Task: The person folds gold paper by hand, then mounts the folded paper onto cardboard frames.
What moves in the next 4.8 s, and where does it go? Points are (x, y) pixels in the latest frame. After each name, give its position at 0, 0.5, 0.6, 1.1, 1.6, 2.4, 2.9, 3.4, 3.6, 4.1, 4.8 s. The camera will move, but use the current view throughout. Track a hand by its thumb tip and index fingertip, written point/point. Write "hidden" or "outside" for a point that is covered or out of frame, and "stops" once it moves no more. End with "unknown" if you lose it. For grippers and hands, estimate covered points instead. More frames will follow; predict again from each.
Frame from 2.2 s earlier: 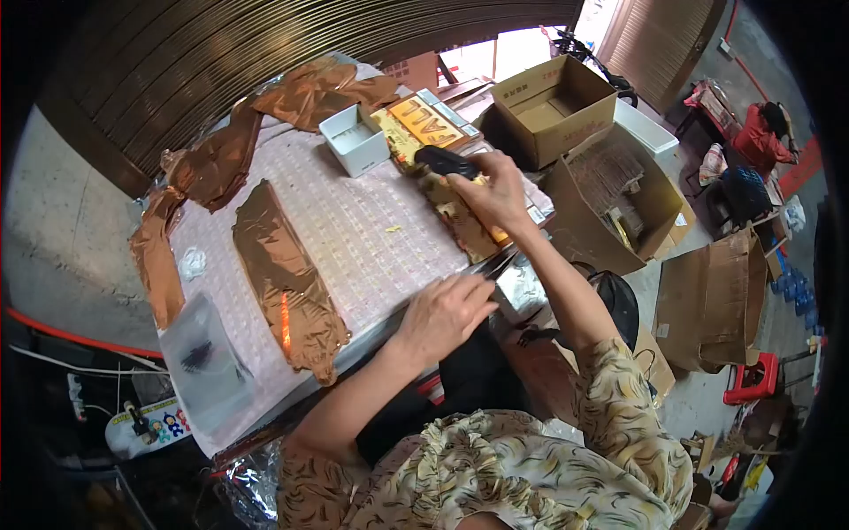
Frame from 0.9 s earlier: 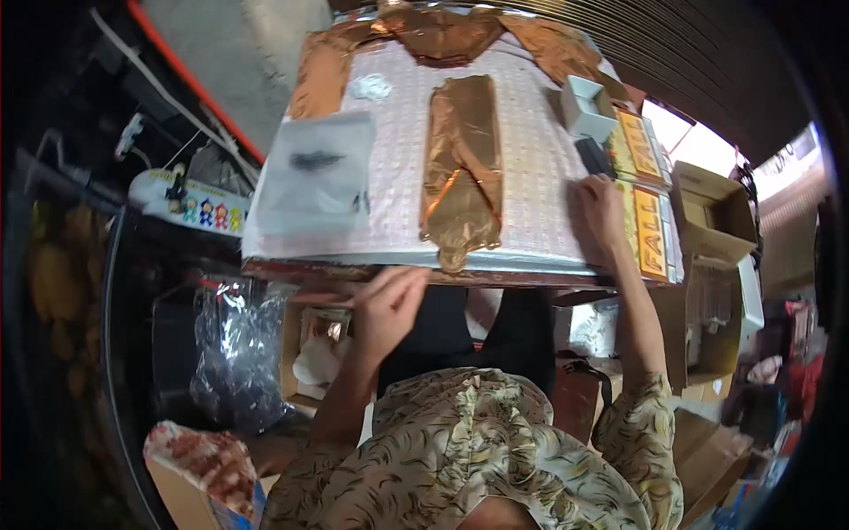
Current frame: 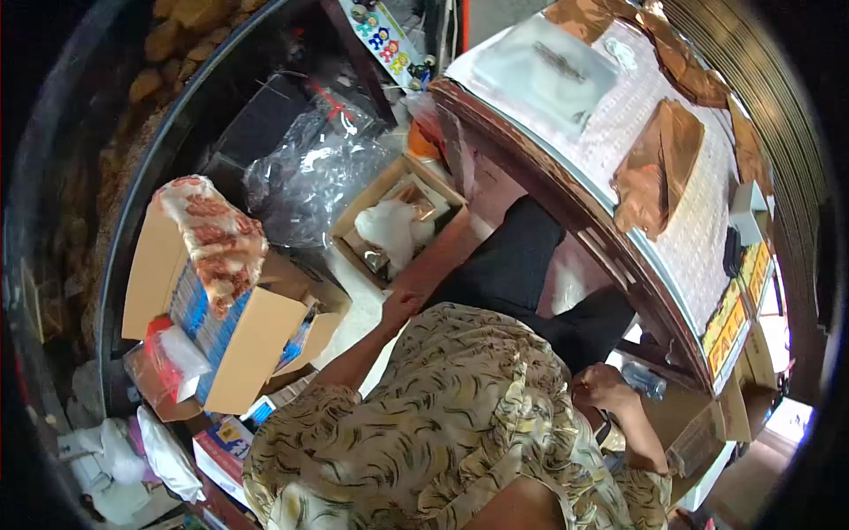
bundle of white string: (390, 229) (390, 229) (393, 222) (389, 229) (444, 198) (673, 195) (651, 176) (701, 219) (726, 236) (792, 246) (691, 290)
left hand: (416, 301)/(414, 293) (413, 237)/(385, 239) (414, 242)/(386, 234) (377, 222)/(365, 221) (428, 129)/(458, 132) (685, 198)/(683, 156) (637, 116)/(665, 155) (663, 163)/(650, 187) (654, 179)/(657, 148) unknown
right hand: (579, 396)/(577, 388) (571, 412)/(576, 411) (574, 404)/(580, 403) (564, 340)/(571, 327) (538, 247)/(583, 127) (687, 220)/(688, 183) (656, 245)/(636, 241) (744, 308)/(717, 302) (758, 375)/(748, 358) unknown

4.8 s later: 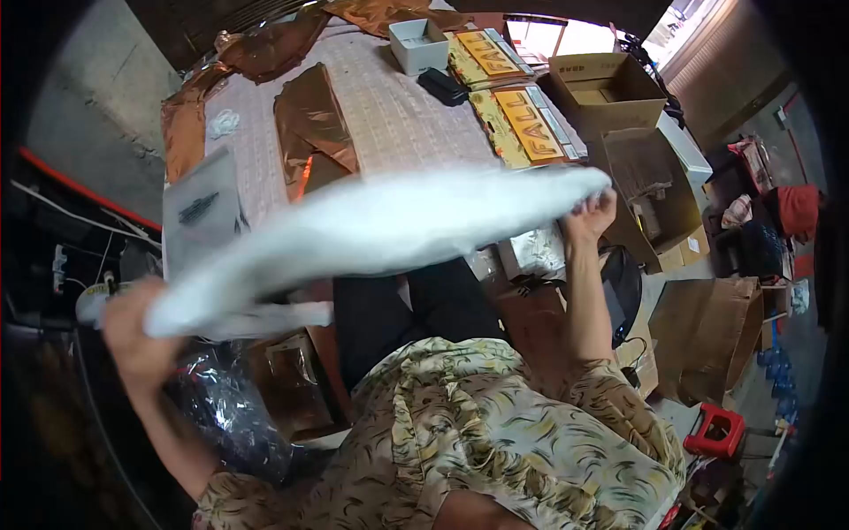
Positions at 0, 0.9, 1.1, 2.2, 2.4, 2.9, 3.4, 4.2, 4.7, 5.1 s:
bundle of white string: (385, 225) (400, 285) (396, 288) hidden hidden (377, 274) (367, 284) (364, 274) (364, 274) hidden
gold foil sheet: (313, 132) (313, 132) (313, 132) (313, 132) (313, 132) (313, 132) (313, 132) (313, 132) (326, 153) (326, 146)
left hand: (179, 313)/(166, 289) (311, 328)/(309, 314) (308, 325)/(298, 309) (351, 184)/(351, 172) (346, 203)/(347, 190) (311, 262)/(313, 247) (301, 314)/(293, 294) (271, 191)/(271, 186) (291, 174)/(287, 172) (206, 162)/(206, 157)
right hand: (605, 184)/(599, 191) (507, 210)/(513, 204) (523, 260)/(521, 262) (402, 267)/(399, 260) (389, 288)/(386, 284) (424, 275)/(414, 248) (435, 275)/(431, 260) (350, 119)/(359, 121) (342, 118)/(353, 126) (349, 111)/(359, 108)

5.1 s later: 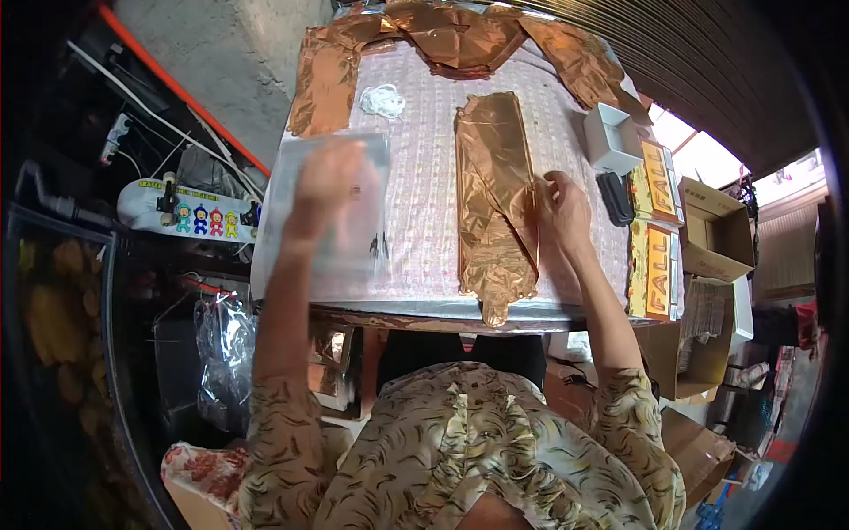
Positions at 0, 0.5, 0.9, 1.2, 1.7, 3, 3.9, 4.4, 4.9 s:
gold foil sheet: (496, 201) (496, 204) (495, 205) (495, 205) (494, 206) (496, 202) (501, 190) (509, 185) (510, 186)
left hand: (367, 156)/(366, 147) (362, 144)/(355, 134) (347, 148)/(344, 139) (402, 148)/(401, 137) (464, 167)/(469, 154) (459, 126)/(438, 131) (474, 185)/(477, 153) (486, 152)/(494, 144) (485, 158)/(504, 140)
right hand: (537, 185)/(543, 182) (517, 181)/(520, 165) (552, 182)/(553, 172) (510, 178)/(517, 162) (482, 164)/(494, 156) (553, 145)/(550, 151) (478, 272)/(457, 242) (478, 274)/(457, 244) (485, 262)/(468, 231)

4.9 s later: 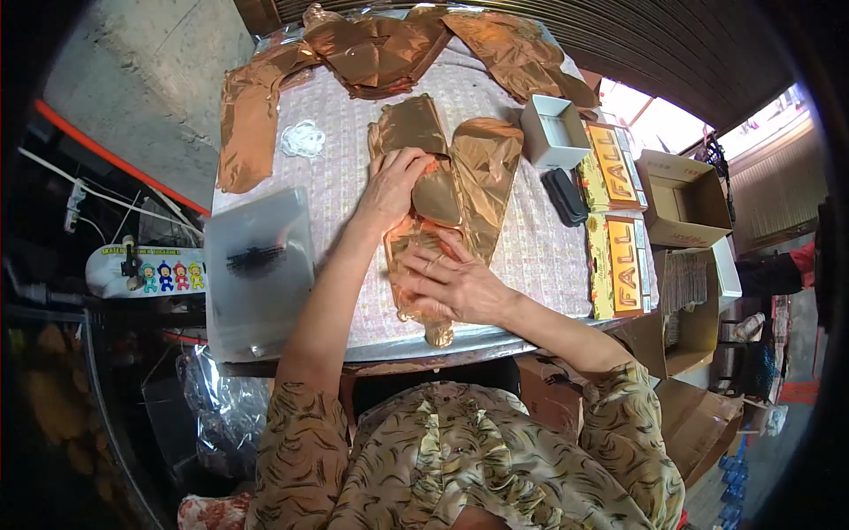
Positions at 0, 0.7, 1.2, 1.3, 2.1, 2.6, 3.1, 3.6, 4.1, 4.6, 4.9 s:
left hand: (412, 182)/(430, 159) (406, 182)/(429, 161) (413, 179)/(428, 159) (416, 173)/(428, 158) (398, 191)/(390, 158) (419, 161)/(431, 138) (421, 166)/(430, 148) (434, 166)/(430, 152) (440, 176)/(432, 153) (436, 178)/(433, 149) (437, 176)/(435, 141)
right hand: (423, 297)/(397, 271) (459, 173)/(442, 149) (466, 173)/(437, 148) (466, 173)/(438, 149) (463, 172)/(438, 148) (458, 172)/(438, 149) (477, 187)/(446, 159) (482, 222)/(467, 189) (506, 166)/(519, 163) (455, 156)/(439, 145) (465, 180)/(471, 152)

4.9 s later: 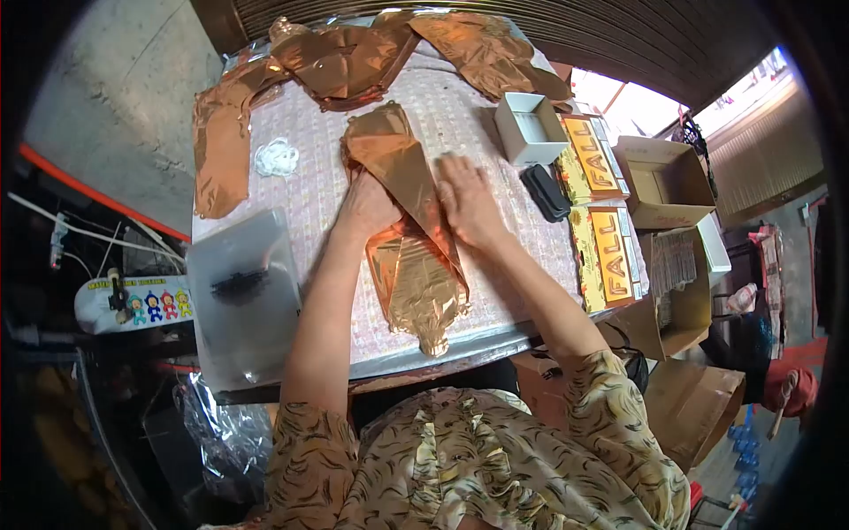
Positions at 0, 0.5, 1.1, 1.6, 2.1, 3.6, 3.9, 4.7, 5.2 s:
gold foil sheet: (411, 223) (404, 226) (404, 228) (399, 229) (399, 233) (404, 231) (405, 231) (387, 213) (380, 173)
left hand: (414, 184)/(410, 148) (398, 181)/(407, 156) (383, 116)/(379, 109) (428, 152)/(416, 134) (430, 150)/(409, 120) (415, 135)/(400, 118) (354, 212)/(368, 187) (379, 220)/(385, 210) (374, 212)/(375, 218)
right hand: (443, 185)/(447, 156) (405, 203)/(415, 166) (405, 204)/(415, 167) (402, 208)/(412, 167) (401, 210)/(413, 169) (433, 208)/(415, 195) (431, 205)/(415, 196) (435, 210)/(423, 193) (432, 229)/(430, 220)

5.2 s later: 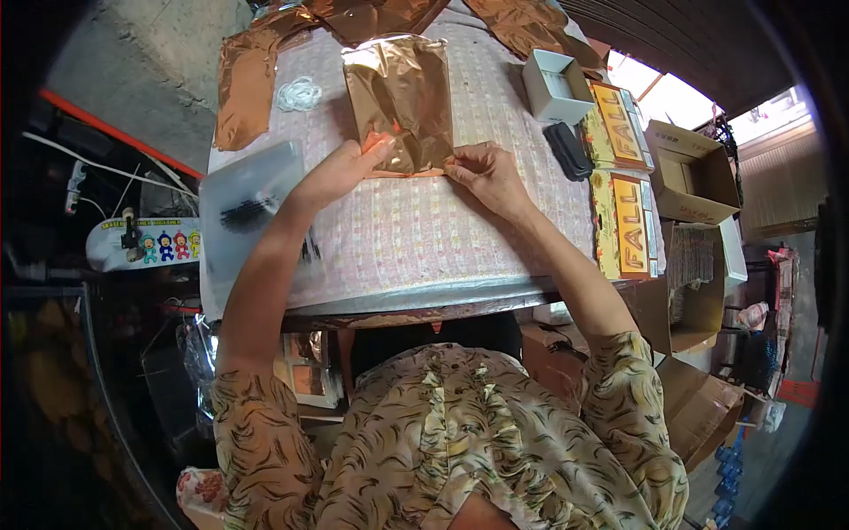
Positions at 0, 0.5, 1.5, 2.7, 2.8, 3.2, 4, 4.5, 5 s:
gold foil sheet: (401, 109) (401, 117) (405, 135) stops
left hand: (390, 144)/(392, 154) (392, 154)/(389, 168) (377, 184)/(368, 190) (376, 190)/(368, 194) (376, 190)/(368, 194) (375, 189)/(368, 193) (379, 189)/(367, 196) (378, 192)/(369, 192) (398, 186)/(387, 141)
right hand: (448, 169)/(448, 160) (444, 176)/(453, 176) (443, 160)/(457, 167) (424, 122)/(436, 128) (423, 122)/(433, 128) (434, 120)/(439, 130) (409, 147)/(425, 112) (412, 147)/(432, 112) (417, 142)/(432, 112)

